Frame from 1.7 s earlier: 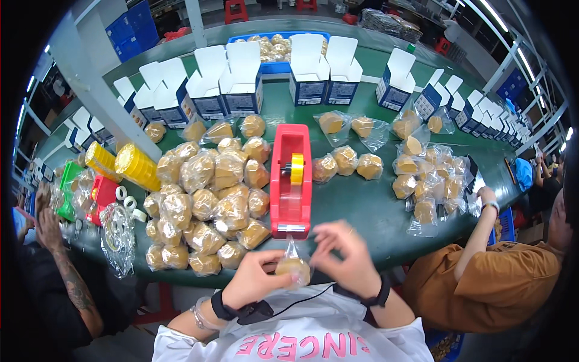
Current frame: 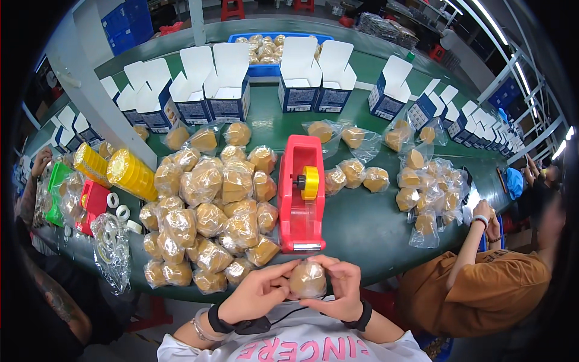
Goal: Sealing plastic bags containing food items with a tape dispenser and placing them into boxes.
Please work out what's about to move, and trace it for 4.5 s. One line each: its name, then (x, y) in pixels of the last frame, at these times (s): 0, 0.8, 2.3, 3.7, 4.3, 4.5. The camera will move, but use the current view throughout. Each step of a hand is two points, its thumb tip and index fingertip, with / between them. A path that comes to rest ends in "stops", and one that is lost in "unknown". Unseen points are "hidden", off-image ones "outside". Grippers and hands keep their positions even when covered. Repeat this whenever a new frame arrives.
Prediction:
tan faceted item in clear plastic bag: (308, 280) (304, 298) (230, 136) stops
tan faceted item in clear plastic bag: (320, 132) (320, 132) (338, 278) (319, 272) (303, 306) (300, 287)
left hand: (295, 290)/(297, 268) (309, 314)/(290, 266) (350, 306)/(349, 274) (329, 286)/(334, 276) (300, 322)/(307, 296) (296, 311)/(295, 292)
right hand: (301, 302)/(324, 270) (298, 307)/(304, 273) (353, 263)/(352, 264) (328, 292)/(346, 274) (318, 331)/(305, 302) (316, 266)/(313, 247)

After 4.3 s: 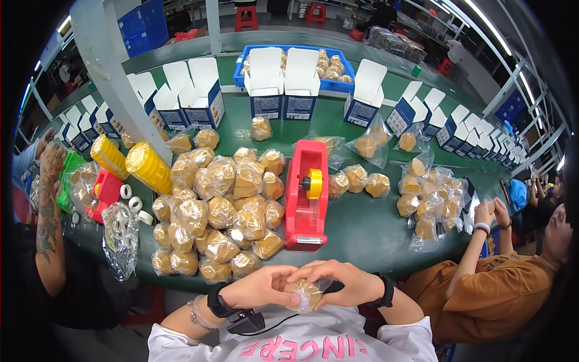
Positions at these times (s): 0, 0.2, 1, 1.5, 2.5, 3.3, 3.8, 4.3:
tan faceted item in clear plastic bag: (303, 294) (293, 280) (313, 284) (297, 279) (301, 256) (310, 261) (307, 273) (321, 99)
left hand: (299, 300)/(307, 277) (296, 291)/(296, 274) (311, 289)/(309, 277) (300, 293)/(290, 268) (303, 266)/(291, 249) (315, 282)/(304, 255) (311, 291)/(299, 262) (280, 272)/(241, 218)
right hand: (315, 311)/(305, 276) (317, 247)/(315, 229) (318, 303)/(325, 302) (315, 284)/(308, 273) (295, 277)/(315, 254) (311, 280)/(324, 247) (306, 291)/(313, 256) (320, 115)/(318, 85)

